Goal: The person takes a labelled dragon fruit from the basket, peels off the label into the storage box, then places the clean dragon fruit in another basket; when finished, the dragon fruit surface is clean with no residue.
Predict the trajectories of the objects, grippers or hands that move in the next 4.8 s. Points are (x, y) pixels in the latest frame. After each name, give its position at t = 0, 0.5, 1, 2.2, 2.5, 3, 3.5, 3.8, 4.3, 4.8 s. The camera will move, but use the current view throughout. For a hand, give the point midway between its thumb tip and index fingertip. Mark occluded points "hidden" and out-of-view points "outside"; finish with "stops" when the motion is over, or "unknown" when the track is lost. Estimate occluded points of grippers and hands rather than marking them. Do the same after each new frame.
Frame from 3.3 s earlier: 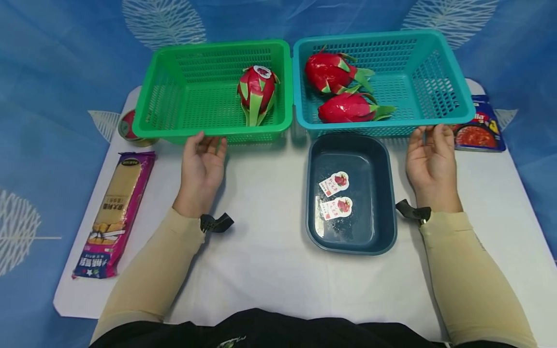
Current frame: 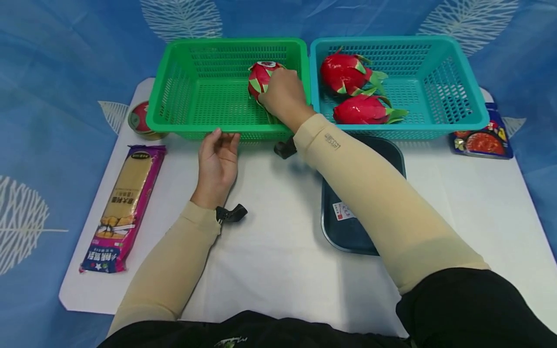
red dragon fruit with green tips: (265, 83) (265, 80) (261, 81) (263, 148) (260, 170) (252, 178) (261, 178) (264, 183) stops
white and red fruit label sticker: (269, 65) (264, 64) (258, 62) (240, 132) (237, 161) (229, 171) (247, 170) (252, 181) stops
left hand: (221, 129) (221, 129) (221, 129) (218, 130) (216, 129) (215, 129) (222, 130) (246, 162) (253, 182) unknown
right hand: (267, 89) (272, 79) (270, 69) (295, 139) (284, 161) (277, 167) (296, 175) (299, 181) (285, 173) (259, 176)

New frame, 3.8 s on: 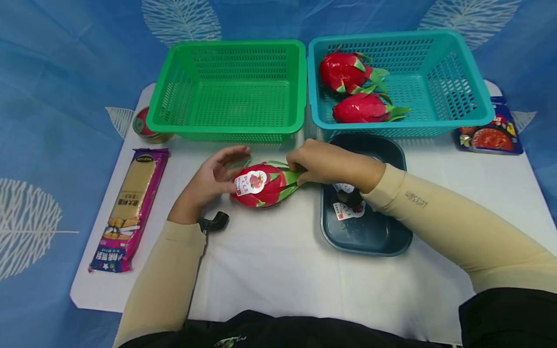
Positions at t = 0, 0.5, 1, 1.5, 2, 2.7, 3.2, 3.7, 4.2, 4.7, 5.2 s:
red dragon fruit with green tips: (264, 184) (262, 184) (261, 184) (260, 185) (264, 184) (264, 184) (266, 184) (265, 184) (258, 184) (282, 136) (402, 74)
white and red fruit label sticker: (251, 182) (252, 181) (250, 182) (258, 177) (353, 166) (347, 167) stops
left hand: (244, 163) (252, 183) unknown
right hand: (299, 181) (283, 173) (257, 177) (268, 170) (363, 158) (363, 148) (444, 123) (450, 126) stops

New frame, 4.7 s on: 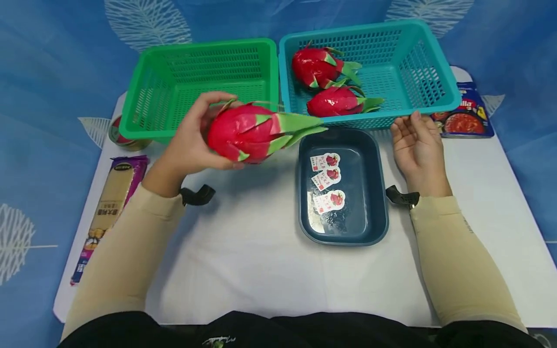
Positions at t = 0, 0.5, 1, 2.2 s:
red dragon fruit with green tips: (251, 133) (367, 66) (398, 50) (406, 87)
left hand: (242, 129) (369, 63) (402, 40) (405, 73)

